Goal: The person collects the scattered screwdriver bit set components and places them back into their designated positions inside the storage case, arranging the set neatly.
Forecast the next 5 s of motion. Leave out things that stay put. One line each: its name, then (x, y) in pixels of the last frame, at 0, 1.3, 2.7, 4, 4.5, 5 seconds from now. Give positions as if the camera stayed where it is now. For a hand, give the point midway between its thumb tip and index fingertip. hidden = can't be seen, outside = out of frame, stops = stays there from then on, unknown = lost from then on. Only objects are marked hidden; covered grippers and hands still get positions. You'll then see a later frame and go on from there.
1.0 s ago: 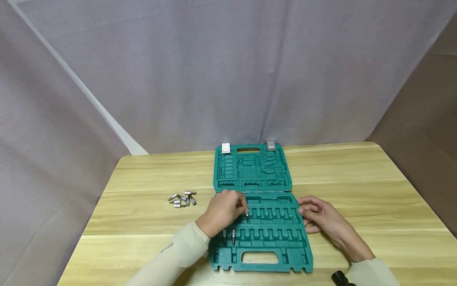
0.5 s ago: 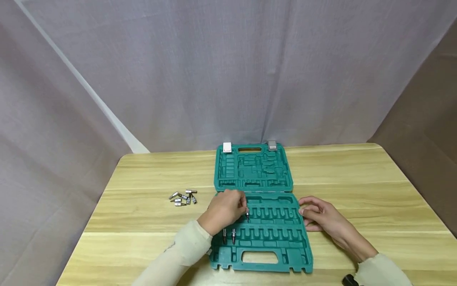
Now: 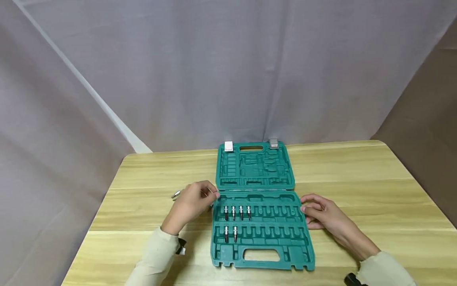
chrome socket with dark screwdriver bit: hidden (212, 203) (211, 196) (243, 207) (251, 212) (257, 209)
left hand: (226, 195) (221, 201) (219, 197) (252, 203) (256, 207) (264, 204)

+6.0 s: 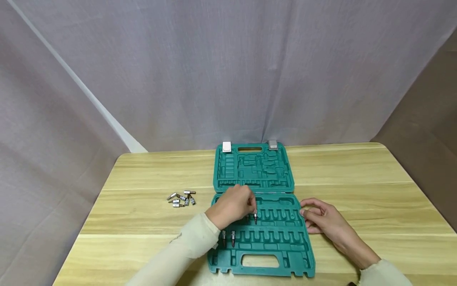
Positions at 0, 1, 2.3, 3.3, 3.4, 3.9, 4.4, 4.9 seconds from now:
chrome socket with dark screwdriver bit: (193, 200) (193, 200) (193, 200) (196, 200) (197, 199) (204, 193) (213, 195) (228, 213)
left hand: (262, 210) (261, 205) (201, 197) (206, 200) (207, 199) (215, 193) (226, 196) (236, 210)

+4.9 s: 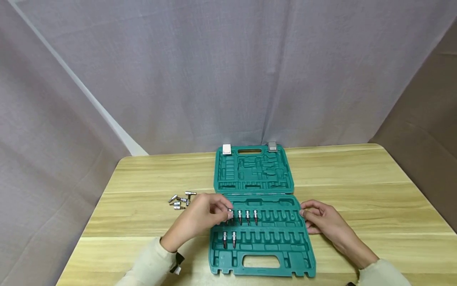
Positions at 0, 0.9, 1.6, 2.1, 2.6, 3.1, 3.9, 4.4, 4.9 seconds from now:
chrome socket with dark screwdriver bit: (230, 214) (242, 235) (243, 238) stops
left hand: (238, 211) (249, 229) (252, 233) (250, 232) (250, 234) (242, 216) (204, 187) (198, 193) (201, 191)

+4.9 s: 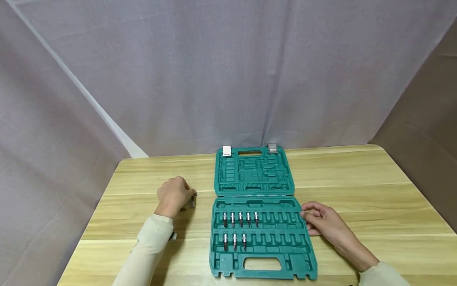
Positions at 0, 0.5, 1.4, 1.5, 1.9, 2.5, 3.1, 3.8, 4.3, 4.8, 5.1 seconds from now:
chrome socket with dark screwdriver bit: (194, 194) (196, 197) (199, 189) (200, 189) (210, 194) (229, 213) (251, 234) (255, 240) stops
left hand: (201, 193) (202, 191) (207, 186) (208, 186) (216, 190) (237, 205) (256, 228) (260, 233) (263, 234) stops

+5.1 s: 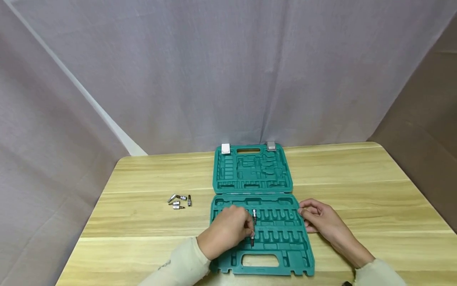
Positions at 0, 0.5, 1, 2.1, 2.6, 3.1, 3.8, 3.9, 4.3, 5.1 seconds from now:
chrome socket with dark screwdriver bit: (189, 201) (189, 201) (189, 201) (189, 201) (189, 201) (190, 199) (199, 192) (201, 194) (208, 194) (233, 207)
chrome socket with pointed dark bit: (175, 203) (175, 203) (175, 203) hidden hidden hidden hidden hidden hidden (170, 213)
chrome socket with dark screwdriver bit: (179, 207) (179, 207) (179, 207) hidden hidden hidden hidden hidden hidden (176, 227)
left hand: (260, 234) (257, 234) (257, 230) (202, 193) (198, 200) (202, 200) (209, 193) (211, 194) (219, 193) (241, 206)

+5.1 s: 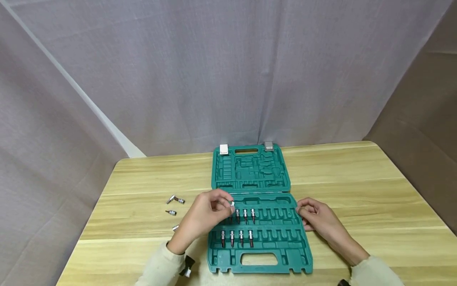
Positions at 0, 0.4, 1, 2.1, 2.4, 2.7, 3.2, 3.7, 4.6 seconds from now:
chrome socket with dark screwdriver bit: (232, 207) (242, 216) (257, 232) (267, 236) (270, 237) stops
chrome socket with pointed dark bit: (171, 212) (161, 223) stops
chrome socket with dark screwdriver bit: (176, 227) (181, 234) (190, 241) hidden hidden hidden hidden hidden hidden
left hand: (240, 206) (251, 215) (265, 229) (274, 230) (278, 229) (277, 232) (277, 232) (276, 232) (252, 204)

